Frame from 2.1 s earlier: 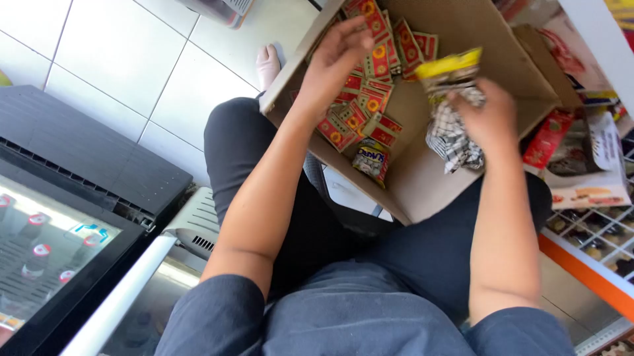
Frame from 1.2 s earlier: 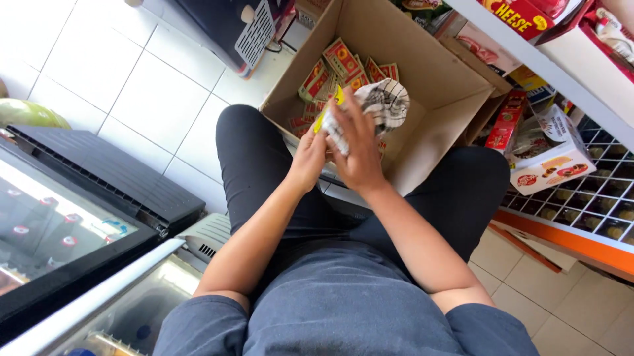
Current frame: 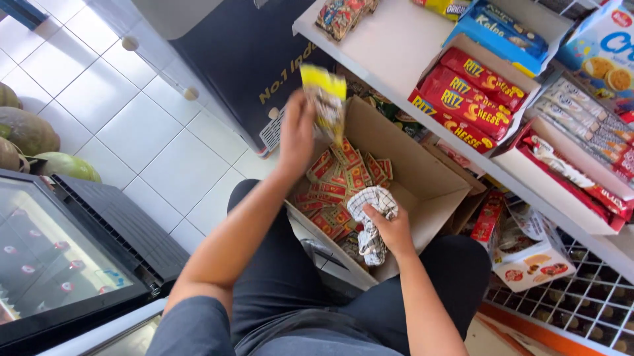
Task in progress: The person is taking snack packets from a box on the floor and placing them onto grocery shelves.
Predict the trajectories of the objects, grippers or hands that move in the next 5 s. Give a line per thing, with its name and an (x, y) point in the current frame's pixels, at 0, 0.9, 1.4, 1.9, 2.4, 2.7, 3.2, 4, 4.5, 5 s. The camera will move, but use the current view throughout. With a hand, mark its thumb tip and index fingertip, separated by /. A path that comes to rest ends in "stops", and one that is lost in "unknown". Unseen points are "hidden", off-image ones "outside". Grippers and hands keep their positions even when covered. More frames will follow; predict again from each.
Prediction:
black-and-white checkered cloth: (371, 220) (372, 224) (372, 221) (396, 215) (380, 214) (357, 202) (348, 190) (368, 212) (381, 229) (361, 251)
seed packet with yellow top: (325, 101) (342, 16) (342, 18) hidden hidden hidden hidden hidden hidden hidden
clear snack packet with red and blue print: hidden hidden hidden hidden hidden hidden hidden hidden (351, 238) (365, 195)
left hand: (311, 105)/(313, 92) (345, 62)/outside (346, 51)/(315, 9) unknown
right hand: (366, 208)/(369, 199) (360, 213)/(363, 205) (361, 210)/(363, 205) (387, 192)/(396, 197) (374, 195)/(373, 189) (362, 179)/(365, 179) (346, 174)/(352, 170) (338, 236)/(336, 213) (391, 229)/(392, 210) (358, 228)/(363, 212)

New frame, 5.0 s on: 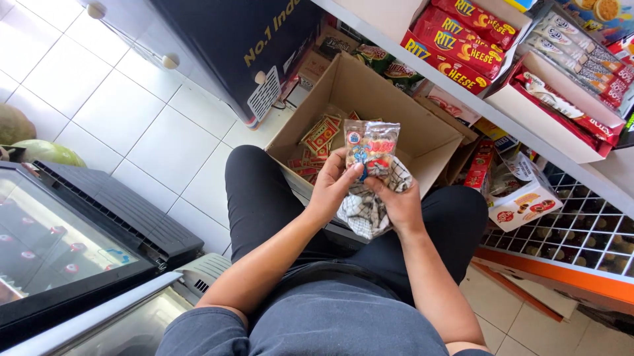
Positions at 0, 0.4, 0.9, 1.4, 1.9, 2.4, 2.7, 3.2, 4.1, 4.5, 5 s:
black-and-white checkered cloth: (371, 203) (373, 181) (380, 185) (374, 185) (348, 33) (374, 28) (383, 35) (345, 35) (334, 40) (339, 31) (334, 127)
clear snack packet with red and blue print: (371, 148) (317, 87) outside outside outside outside outside outside outside stops
left hand: (352, 162)/(356, 150) (309, 105)/(303, 86) outside outside outside outside outside (306, 27)/outside (315, 7)/outside (308, 7)/outside (314, 106)/(312, 97)
right hand: (367, 181)/(370, 166) (367, 169)/(371, 158) (373, 167)/(373, 163) (375, 161)/(370, 163) outside outside outside outside outside outside (322, 80)/(328, 75)

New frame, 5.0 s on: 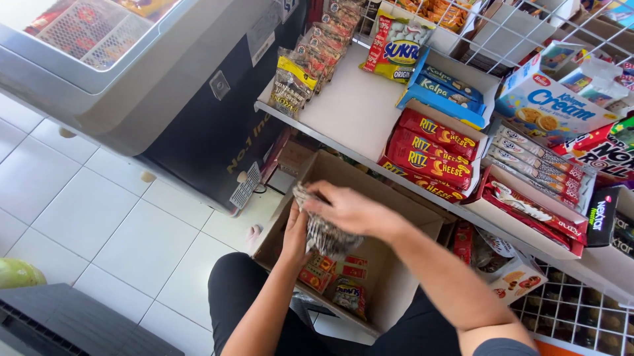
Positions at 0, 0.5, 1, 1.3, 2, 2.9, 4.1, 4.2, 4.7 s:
black-and-white checkered cloth: (325, 227) (322, 234) (323, 229) (322, 231) (317, 233) (314, 231) (315, 229) (314, 223) (365, 263)
left hand: (301, 206)/(297, 192) (312, 220)/(317, 207) (311, 213)/(317, 201) (308, 215)/(313, 204) (305, 215)/(312, 206) (303, 215)/(307, 205) (301, 215)/(301, 204) (301, 212)/(295, 203) (329, 258)/(339, 261)
right hand: (310, 196)/(314, 184) (407, 61)/(422, 24) (400, 73)/(425, 43) (416, 70)/(431, 37) (399, 108)/(406, 107) (394, 137)/(404, 123) unknown

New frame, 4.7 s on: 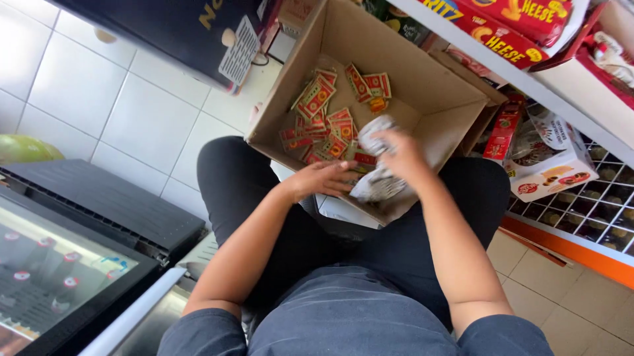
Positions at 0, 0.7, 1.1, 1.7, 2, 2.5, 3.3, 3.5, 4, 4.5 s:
black-and-white checkered cloth: (379, 163) (397, 131) (401, 125) (375, 113) (375, 128) (385, 165) (377, 145) (372, 153) (364, 158) (361, 163)
red and cream sunflower seed packet: hidden (333, 121) (333, 106) (347, 127) (360, 170) (362, 139) outside outside outside outside
left hand: (338, 156)/(350, 159) (336, 124)/(332, 98) (332, 107)/(332, 109) (337, 119)/(339, 124) (354, 147)/(348, 142) (343, 150)/(333, 129) outside outside outside outside
right hand: (381, 157)/(371, 136) (411, 109)/(409, 93) (419, 109)/(419, 93) (368, 125)/(374, 103) (384, 121)/(372, 112) (359, 154)/(361, 134) (374, 128)/(362, 130) (366, 139)/(356, 140) (353, 146)/(346, 145) (349, 150)/(342, 149)

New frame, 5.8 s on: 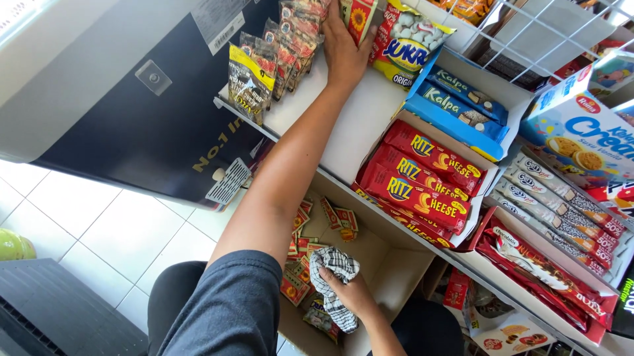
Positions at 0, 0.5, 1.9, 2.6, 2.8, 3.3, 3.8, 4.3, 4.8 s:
red and cream sunflower seed packet: (360, 16) (367, 14) (370, 20) (367, 20) (364, 19) (364, 17) (367, 22) (376, 11) outside
left hand: (372, 29)/outside (377, 29)/outside (383, 35)/(337, 0) (363, 43)/(350, 37) (361, 45)/(347, 37) (373, 34)/(346, 30) (354, 49)/(352, 34) (361, 12)/(361, 1) (372, 28)/outside
right hand: (322, 269)/(321, 265) (322, 269)/(321, 265) (312, 278)/(314, 267) (313, 277)/(314, 270) (312, 278)/(314, 270) (312, 279)/(315, 270) (318, 275)/(322, 270) (324, 270)/(325, 266) (320, 270)/(324, 264)

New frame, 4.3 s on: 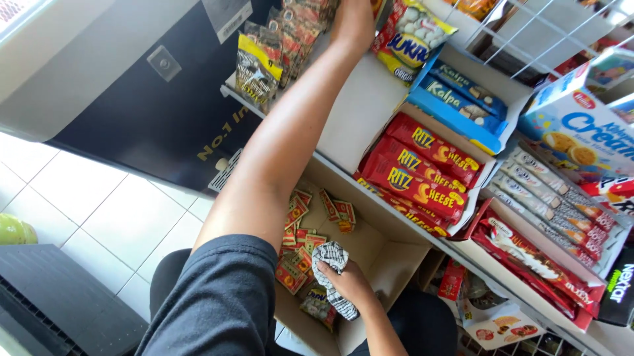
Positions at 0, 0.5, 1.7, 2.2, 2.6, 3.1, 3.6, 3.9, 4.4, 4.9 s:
black-and-white checkered cloth: (333, 275) (327, 273) (340, 259) (382, 224) (352, 210) (353, 220) (341, 241) (317, 231) (321, 301) (338, 280)
red and cream sunflower seed packet: (377, 10) outside hidden hidden hidden hidden hidden hidden hidden hidden
red and cream sunflower seed packet: (328, 205) (328, 205) (328, 205) (328, 205) (328, 205) (311, 168) (212, 201) (196, 265) outside outside
left hand: (363, 11)/outside (373, 26)/outside (360, 33)/(354, 25) (281, 184)/(282, 175) (292, 187)/(297, 181) (287, 187)/(291, 183) (303, 200)/(319, 198) (301, 213)/(325, 214) (279, 229)/(314, 224) (317, 238)/(321, 204)
right hand: (319, 263)/(320, 261) (315, 263)/(319, 258) (330, 247)/(332, 248) (383, 204)/(385, 208) (349, 195)/(355, 183) (344, 200)/(350, 196) (331, 224)/(337, 222) (301, 233)/(308, 213) (313, 316)/(308, 312) (319, 270)/(321, 247)

